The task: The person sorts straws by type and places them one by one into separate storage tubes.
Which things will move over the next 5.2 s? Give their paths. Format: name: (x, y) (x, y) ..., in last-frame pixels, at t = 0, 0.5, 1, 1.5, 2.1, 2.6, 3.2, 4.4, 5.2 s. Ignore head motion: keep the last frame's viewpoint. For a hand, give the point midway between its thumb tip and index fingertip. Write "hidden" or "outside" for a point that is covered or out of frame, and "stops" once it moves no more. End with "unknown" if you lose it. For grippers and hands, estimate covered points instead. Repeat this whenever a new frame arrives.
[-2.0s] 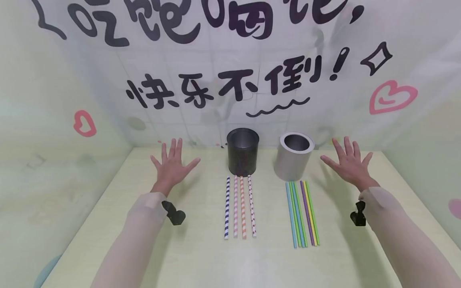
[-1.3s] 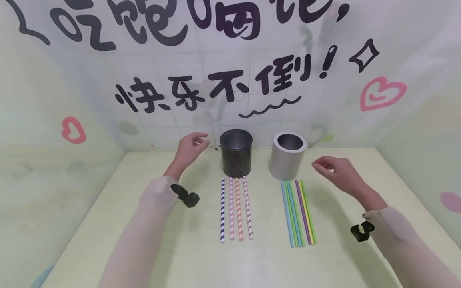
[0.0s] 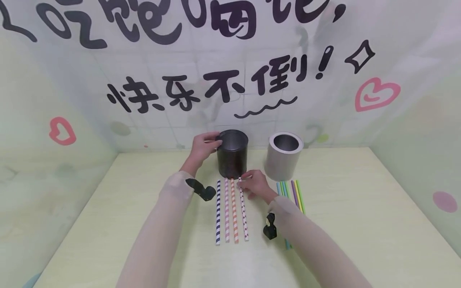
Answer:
white straw with red dots: (243, 208) (244, 208) (248, 207) (253, 183) (248, 136) (240, 108) (233, 131) (228, 141) (228, 141)
right hand: (233, 182) (234, 183) (236, 179) (242, 153) (240, 107) (235, 79) (227, 107) (220, 127) (221, 128)

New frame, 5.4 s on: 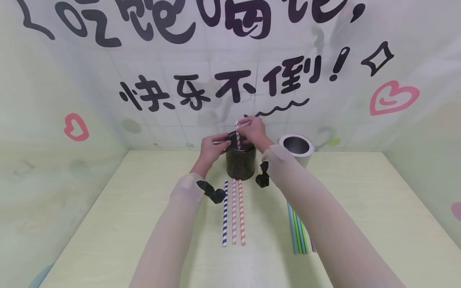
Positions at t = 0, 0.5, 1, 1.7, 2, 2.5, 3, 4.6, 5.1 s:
orange striped straw: (241, 211) (241, 211) (241, 211) (241, 211) (241, 211) (242, 211) (242, 211) (248, 203) (250, 190)
right hand: (231, 127) (236, 133) (235, 159) (234, 175) (235, 180) (235, 182) (233, 184) (237, 172) (238, 159)

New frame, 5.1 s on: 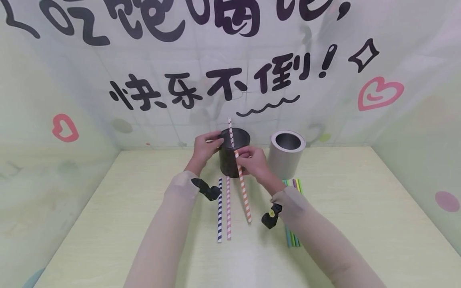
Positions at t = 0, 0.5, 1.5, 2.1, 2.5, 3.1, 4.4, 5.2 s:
orange striped straw: (243, 187) (240, 163) (241, 121) (238, 110) (241, 127) (238, 137) (234, 139) (235, 140)
right hand: (231, 157) (229, 134) (236, 90) (233, 81) (234, 102) (231, 121) (229, 123) (230, 143)

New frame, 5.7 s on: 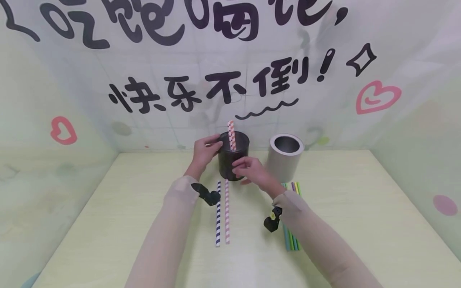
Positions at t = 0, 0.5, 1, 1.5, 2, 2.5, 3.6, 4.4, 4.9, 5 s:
pink striped straw: (227, 210) (227, 210) (227, 210) (228, 210) (231, 210) (230, 209) (232, 192) (243, 153) (239, 117) (239, 112)
right hand: (227, 168) (223, 182) (222, 184) (220, 186) (221, 185) (222, 181) (224, 162) (234, 123) (233, 87) (235, 84)

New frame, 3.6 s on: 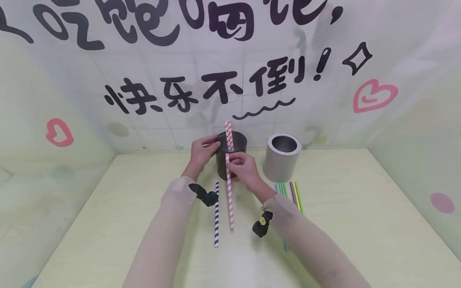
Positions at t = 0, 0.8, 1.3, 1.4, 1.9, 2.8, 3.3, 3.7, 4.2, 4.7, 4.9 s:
pink striped straw: (230, 192) (240, 153) (236, 117) (236, 112) (237, 116) (236, 141) stops
right hand: (221, 162) (231, 123) (230, 87) (231, 84) (232, 88) (230, 122) (227, 127) (228, 127) (231, 126) (229, 149) (224, 163)

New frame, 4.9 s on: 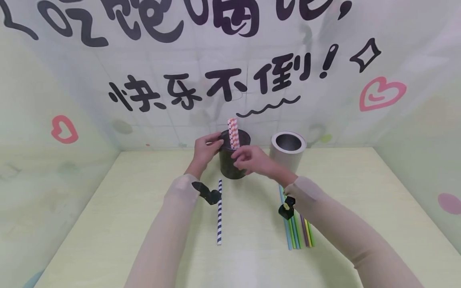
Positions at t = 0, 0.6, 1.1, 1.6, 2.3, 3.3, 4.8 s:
navy striped straw: (220, 211) (220, 211) (220, 211) (220, 211) (222, 211) (226, 201) (241, 138)
right hand: (228, 161) (218, 175) (215, 182) (213, 183) (215, 185) (216, 172) (229, 108)

